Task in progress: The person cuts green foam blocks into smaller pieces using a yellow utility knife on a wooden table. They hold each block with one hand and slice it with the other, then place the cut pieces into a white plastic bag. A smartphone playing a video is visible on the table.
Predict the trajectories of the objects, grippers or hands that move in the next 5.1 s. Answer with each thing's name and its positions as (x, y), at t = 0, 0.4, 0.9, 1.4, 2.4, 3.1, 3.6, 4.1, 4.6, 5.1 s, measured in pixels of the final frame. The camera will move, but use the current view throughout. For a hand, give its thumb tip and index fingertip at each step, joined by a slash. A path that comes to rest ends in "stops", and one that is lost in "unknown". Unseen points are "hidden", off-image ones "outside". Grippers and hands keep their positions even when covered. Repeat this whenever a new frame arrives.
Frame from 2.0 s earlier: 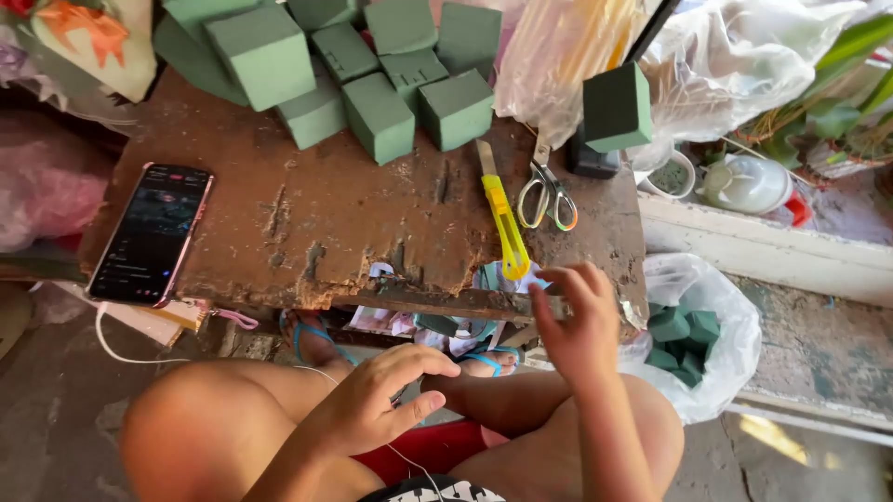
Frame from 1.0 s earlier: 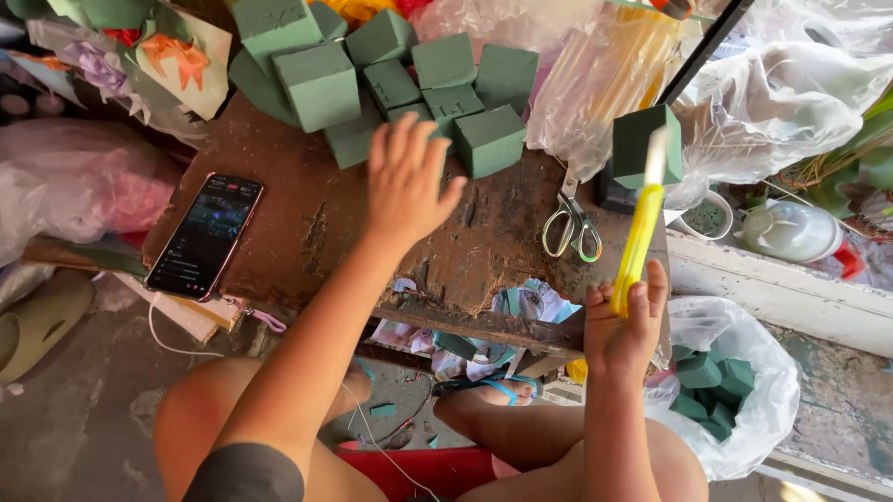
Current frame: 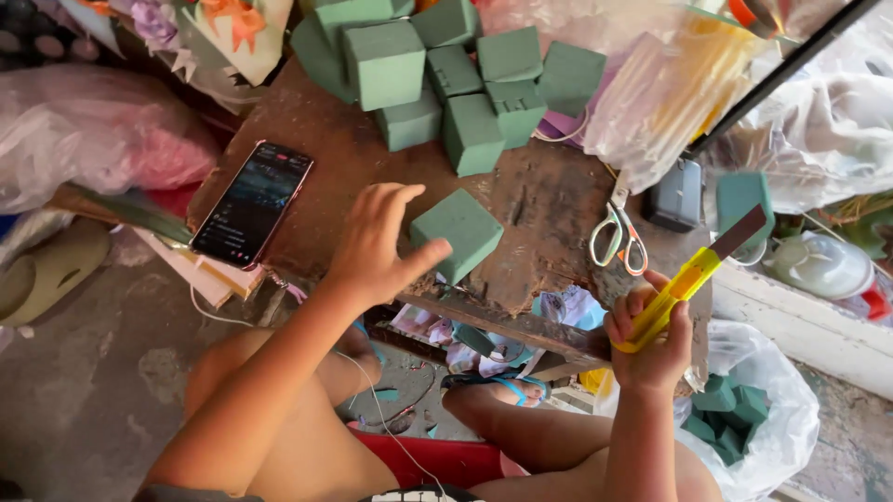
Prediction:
yellow utility knife: (679, 290) (670, 294) (707, 354) (606, 344) (450, 363) (509, 280) (390, 200) (351, 167) (335, 158) (337, 166)
green foam block: (456, 236) (451, 193) (451, 193) (451, 193) (451, 193) (450, 184) (415, 207) stops
green foam block: (744, 206) (744, 206) (744, 206) (695, 275) (559, 187) (545, 165) stops
left hand: (448, 247)/(422, 189) (457, 249)/(442, 174) (662, 367)/(675, 371) (568, 362)/(575, 378) (488, 337)/(497, 348) (450, 220)/(412, 146) (414, 238)/(374, 181) stops
right hand: (684, 302)/(655, 273) (645, 310)/(629, 288) (644, 391)/(633, 379) (670, 289)/(699, 265) (583, 180)/(602, 163) (557, 321)/(546, 313) (489, 272)/(477, 231) (475, 242)/(448, 205) (473, 236)/(444, 204) (481, 251)/(456, 218)

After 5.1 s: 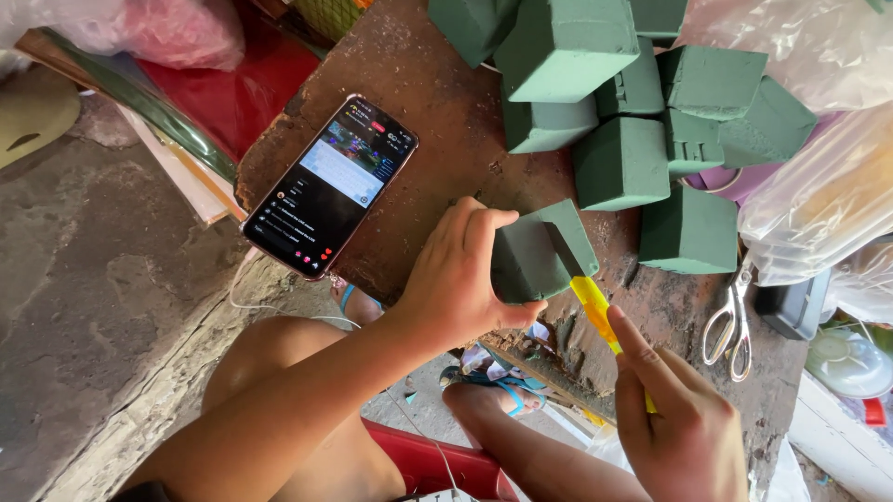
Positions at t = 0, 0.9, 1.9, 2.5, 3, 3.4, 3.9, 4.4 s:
yellow utility knife: (594, 307) (577, 307) (601, 406) (657, 427) (805, 481) (805, 481) (805, 481) (813, 476)
green foam block: (544, 252) (544, 254) (541, 253) (541, 227) (595, 345) (625, 355) (593, 250) (593, 250)
small green foam piece: hidden hidden hidden hidden hidden (525, 296) (507, 264) (509, 272)
left hand: (541, 300)/(510, 218) (541, 299)/(510, 219) (539, 308)/(521, 226) (529, 310)/(497, 191) (586, 446)/(578, 267) (535, 293)/(557, 284) (533, 299)/(502, 228) (503, 303)/(490, 263)
right hand: (631, 358)/(617, 313) (623, 374)/(614, 334) (584, 380)/(573, 336) (613, 369)/(613, 330) (641, 376)/(650, 306) (690, 375)/(646, 301) (644, 324)/(697, 300) (672, 393)/(675, 383)

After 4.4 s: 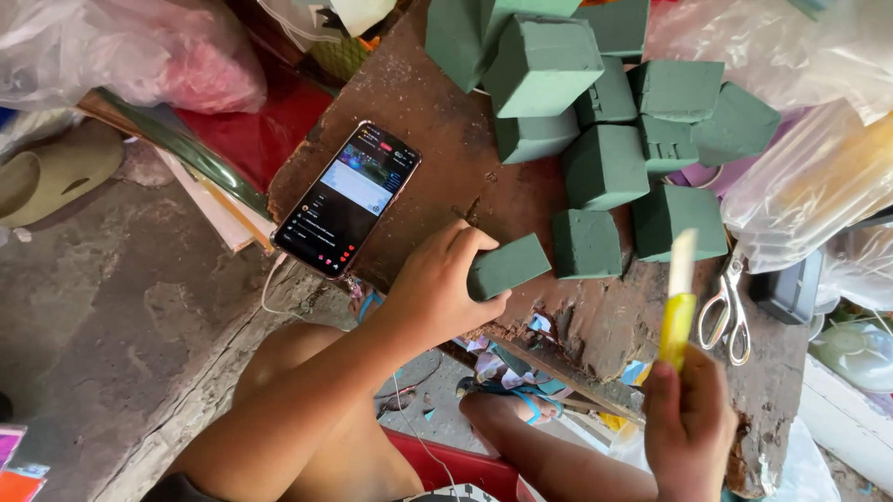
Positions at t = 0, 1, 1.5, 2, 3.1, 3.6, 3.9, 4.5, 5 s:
yellow utility knife: (677, 321) (429, 233) (463, 270) (750, 427) outside outside outside outside (857, 500)
green foam block: (586, 244) (586, 244) (586, 244) (586, 244) (628, 302) (612, 318) (620, 316) (611, 337) (622, 348)
small green foam piece: (508, 266) (511, 264) (498, 273) (481, 208) (461, 235) stops
left hand: (503, 292)/(488, 255) (505, 290)/(477, 254) (523, 308)/(476, 253) (511, 222)/(493, 168) (643, 340)/(618, 263) (614, 312)/(559, 298) (612, 364)/(627, 305) (581, 350)/(617, 318) (638, 377)/(618, 312)
right hand: (667, 370)/(670, 361) (578, 348)/(569, 305) (553, 362)/(538, 316) (652, 402)/(664, 359) (712, 468)/(725, 427) (706, 462)/(720, 421) (700, 457)/(714, 417) (692, 459)/(696, 418) (675, 457)/(677, 419)

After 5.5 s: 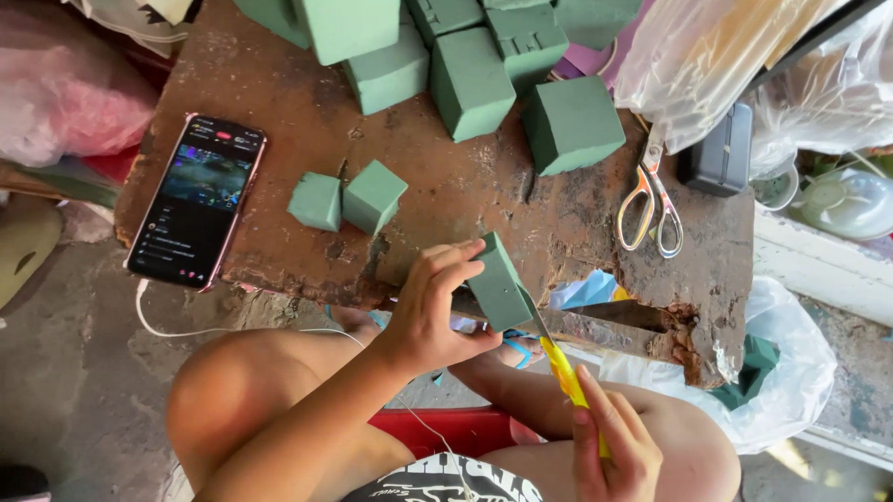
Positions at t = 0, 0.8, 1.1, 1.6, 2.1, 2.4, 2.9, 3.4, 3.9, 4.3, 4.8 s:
yellow utility knife: (562, 371) (548, 365) (545, 363) (546, 359) (543, 336) (553, 335) (601, 339) (557, 322) (551, 314) (553, 315) (532, 316)
green foam block: (498, 283) (498, 283) (499, 283) (499, 284) (495, 283) (492, 289) (488, 259) (499, 267) (502, 265) stops
left hand: (506, 322)/(480, 267) (505, 332)/(471, 267) (508, 332)/(471, 270) (508, 328)/(472, 273) (507, 327)/(472, 273) (501, 334)/(470, 274) (470, 302)/(493, 205) (486, 299)/(465, 253) (487, 305)/(459, 266) stops
right hand: (581, 411)/(582, 370) (572, 403)/(569, 374) (574, 400)/(566, 371) (577, 389)/(566, 363) (579, 375)/(560, 338) (575, 370)/(571, 335) (622, 379)/(619, 338) (583, 362)/(579, 327) (578, 349)/(567, 318) (578, 347)/(568, 317) (565, 338)/(541, 312)

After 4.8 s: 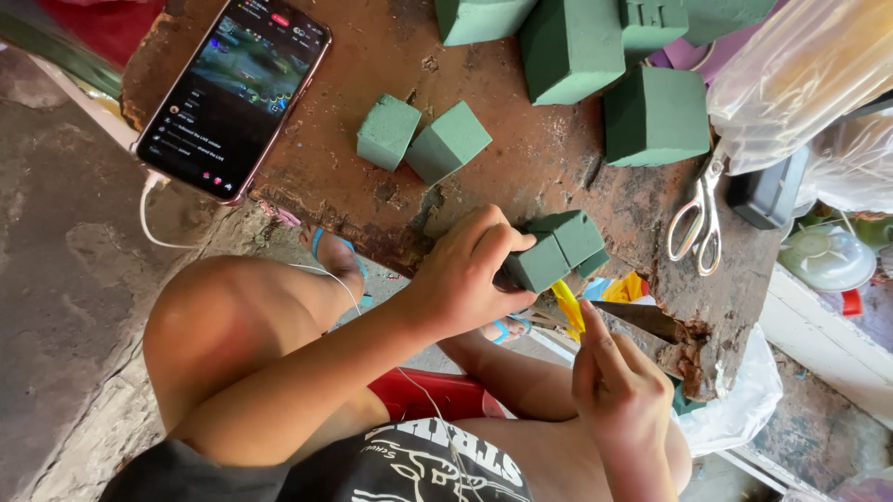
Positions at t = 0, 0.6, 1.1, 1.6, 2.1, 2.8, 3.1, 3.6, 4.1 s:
yellow utility knife: (568, 307) (633, 233) (640, 248) stops
green foam block: (558, 250) (565, 233) (553, 239) (771, 404) hidden hidden hidden hidden hidden
small green foam piece: (448, 142) (448, 142) (448, 142) (451, 131) (788, 483) hidden hidden hidden hidden
small green foam piece: (537, 262) (291, 67) (379, 80) (430, 78) (841, 436) hidden hidden hidden hidden
white plastic bag: (733, 397) (733, 397) (733, 397) (733, 397) (708, 381) (718, 394) (769, 406) (890, 389) (788, 392)
left hand: (532, 287)/(525, 243) (332, 102)/(327, 72) (475, 155)/(382, 43) (477, 150)/(474, 78) outside (667, 384)/(622, 356) (719, 363)/(729, 339) (891, 321)/outside (812, 422)/(841, 364)
right hand: (602, 336)/(587, 306) (656, 272)/(652, 247) (533, 258)/(605, 201) (782, 403)/(822, 411) (694, 442)/(719, 447) (762, 453)/(776, 454) outside outside (805, 460)/(827, 477)

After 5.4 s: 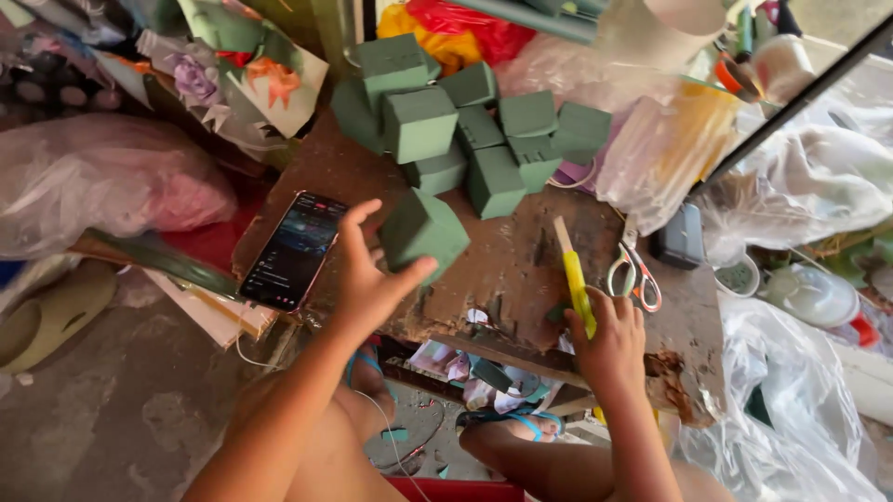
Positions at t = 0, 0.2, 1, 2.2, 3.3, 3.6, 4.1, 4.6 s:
yellow utility knife: (575, 282) (581, 288) (516, 270) (465, 259) (476, 300) (469, 308) (533, 285) (530, 286)
green foam block: (423, 236) (434, 254) (432, 248) (432, 246) (433, 245) (434, 247) (423, 271) (440, 282)
left hand: (435, 264)/(377, 203) (449, 297)/(407, 221) (439, 291)/(406, 226) (438, 292)/(410, 226) (439, 290)/(408, 225) (440, 293)/(409, 225) (403, 304)/(411, 228) (428, 282)/(427, 258)
right hand: (571, 313)/(591, 289) (597, 314)/(600, 303) (530, 303)/(532, 278) (501, 288)/(485, 260) (507, 329)/(495, 304) (504, 340)/(489, 311) (555, 312)/(550, 281) (468, 310)/(476, 293)

